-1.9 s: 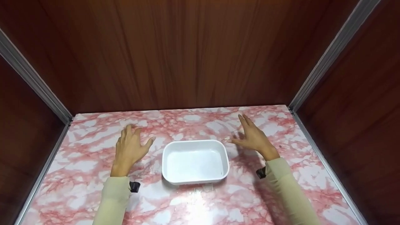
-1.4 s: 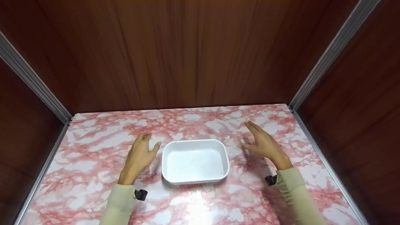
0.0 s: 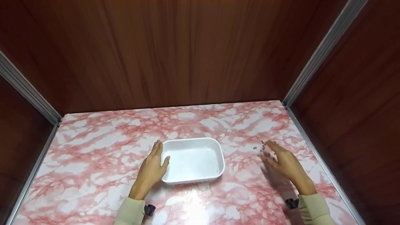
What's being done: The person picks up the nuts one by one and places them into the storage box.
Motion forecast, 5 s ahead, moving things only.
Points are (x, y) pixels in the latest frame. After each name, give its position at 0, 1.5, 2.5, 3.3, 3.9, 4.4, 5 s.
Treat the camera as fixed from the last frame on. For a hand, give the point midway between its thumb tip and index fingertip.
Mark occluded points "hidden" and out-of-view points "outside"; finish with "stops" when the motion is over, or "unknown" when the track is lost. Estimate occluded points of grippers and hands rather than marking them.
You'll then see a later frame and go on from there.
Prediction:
small metal nut: hidden (269, 158) (269, 155) (255, 148) (248, 146) (233, 150) (220, 152)
right hand: (267, 147) (276, 160) (274, 156) (261, 150) (251, 145) (236, 146) (223, 148)

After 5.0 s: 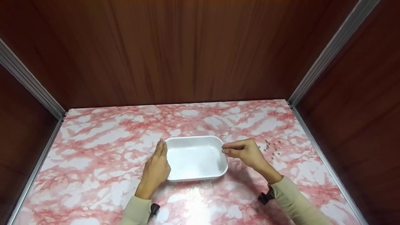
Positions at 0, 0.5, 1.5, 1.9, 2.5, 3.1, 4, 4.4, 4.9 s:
small metal nut: (223, 151) (214, 151) (198, 145) (191, 146) (188, 158) stops
right hand: (227, 147) (219, 146) (201, 142) (194, 142) (192, 143) (196, 142) (225, 138) (237, 139) (252, 141)

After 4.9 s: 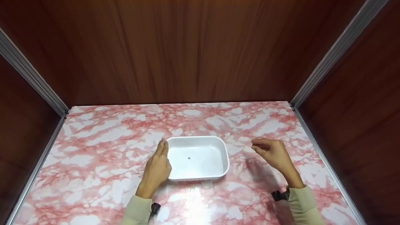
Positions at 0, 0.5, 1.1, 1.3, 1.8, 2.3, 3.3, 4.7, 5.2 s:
small metal nut: (263, 156) (263, 156) (263, 156) (263, 156) (261, 157) (260, 157) (259, 156) (245, 150) (238, 150)
right hand: (254, 142) (266, 149) (267, 154) (266, 157) (266, 159) (266, 159) (264, 159) (250, 149) (241, 148)

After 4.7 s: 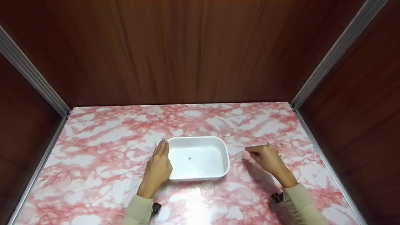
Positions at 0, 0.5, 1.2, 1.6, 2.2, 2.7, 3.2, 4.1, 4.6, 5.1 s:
small metal nut: (246, 150) (239, 150) (227, 149) (219, 151) (211, 148) (204, 145) (197, 144) (191, 152) stops
right hand: (250, 149) (241, 148) (231, 145) (223, 147) (214, 143) (207, 141) (199, 142) (196, 143) (208, 143) (224, 145)

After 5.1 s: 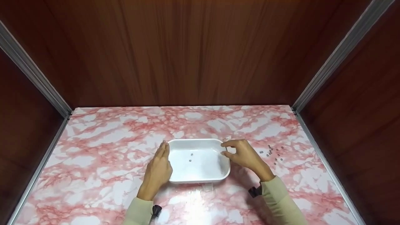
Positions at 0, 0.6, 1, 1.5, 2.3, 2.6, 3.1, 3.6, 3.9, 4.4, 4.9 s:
small metal nut: (276, 164) hidden hidden hidden (273, 165) (273, 165) (272, 165) (272, 165) (272, 165) (265, 159) (256, 156)
right hand: (224, 147) (243, 150) (259, 153) (270, 157) (276, 163) (275, 164) (276, 164) (277, 165) (276, 163) (267, 157) (259, 154)

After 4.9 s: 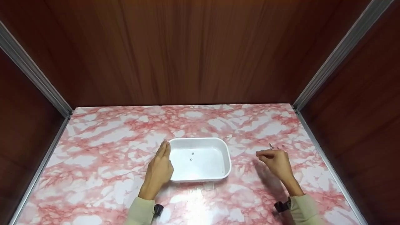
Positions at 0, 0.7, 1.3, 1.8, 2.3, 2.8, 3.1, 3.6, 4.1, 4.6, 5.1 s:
small metal nut: (257, 154) (239, 153) (226, 151) (218, 151) (207, 150) (199, 148) (197, 147) (183, 152) stops
right hand: (260, 153) (245, 149) (234, 146) (225, 144) (215, 143) (206, 141) (202, 142) (200, 140) (201, 141) (210, 143) (229, 145)

